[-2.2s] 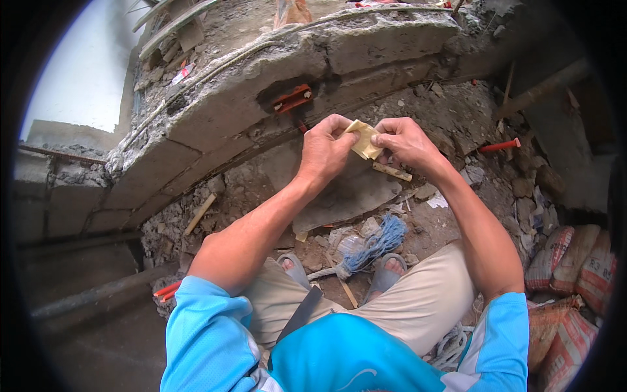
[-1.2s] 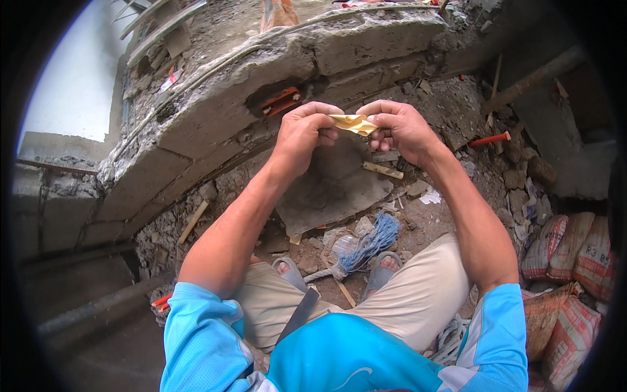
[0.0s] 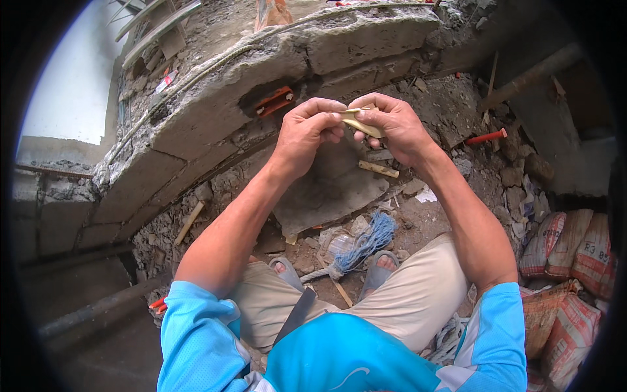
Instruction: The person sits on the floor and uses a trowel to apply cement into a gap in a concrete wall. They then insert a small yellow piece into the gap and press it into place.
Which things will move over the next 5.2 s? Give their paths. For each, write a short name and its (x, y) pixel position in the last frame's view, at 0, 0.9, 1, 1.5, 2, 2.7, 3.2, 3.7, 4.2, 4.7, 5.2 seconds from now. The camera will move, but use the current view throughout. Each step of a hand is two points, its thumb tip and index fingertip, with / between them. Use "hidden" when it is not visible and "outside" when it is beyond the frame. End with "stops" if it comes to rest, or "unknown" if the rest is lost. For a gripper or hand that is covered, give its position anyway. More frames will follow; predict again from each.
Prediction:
small yellow folded paper piece: (359, 122) (354, 108) (349, 107) (350, 107) (345, 106) (307, 100) (288, 108) (288, 106) (285, 104) (274, 105) (274, 108)
left hand: (336, 115)/(341, 109) (333, 105)/(336, 104) (336, 109)/(339, 108) (336, 112)/(340, 104) (330, 109)/(333, 102) (300, 108)/(308, 112) (272, 105)/(281, 108) (272, 105)/(279, 105) (276, 106)/(284, 105) (273, 110)/(282, 109) (270, 116)/(279, 111)
right hand: (359, 112)/(351, 110) (351, 109)/(346, 109) (349, 110)/(345, 109) (351, 109)/(345, 106) (348, 107)/(341, 107) (308, 101)/(307, 97) (285, 112)/(280, 108) (280, 109)/(282, 111) (286, 105)/(284, 102) (278, 110)/(281, 105) (274, 110)/(275, 106)

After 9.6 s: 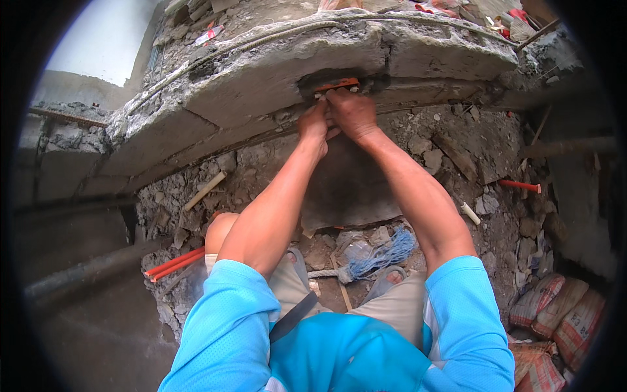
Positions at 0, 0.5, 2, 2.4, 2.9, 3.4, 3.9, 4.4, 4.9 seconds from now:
left hand: (323, 97)/(333, 104) (321, 95)/(341, 111) (333, 105)/(340, 116) (324, 96)/(332, 109) (323, 94)/(331, 106) (320, 97)/(330, 104) (322, 98)/(333, 111) (320, 100)/(334, 112) (357, 169)/(341, 163)
right hand: (330, 107)/(330, 100) (337, 107)/(342, 104) (349, 94)/(346, 99) (335, 89)/(331, 90) (331, 96)/(330, 96) (328, 95)/(329, 89) (336, 108)/(325, 95) (336, 114)/(323, 95) (337, 121)/(318, 106)

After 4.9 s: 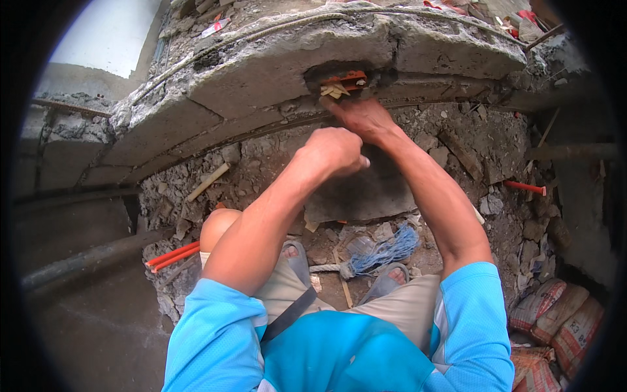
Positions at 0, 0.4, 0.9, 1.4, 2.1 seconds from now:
left hand: (362, 162)/(345, 156) (364, 186)/(345, 177) (399, 282)/(403, 273) (403, 277)/(402, 268) (412, 285)/(408, 275)
right hand: (343, 114)/(324, 98) (355, 100)/(356, 91) (345, 92)/(344, 82) (352, 86)/(346, 75) (375, 137)/(373, 133)

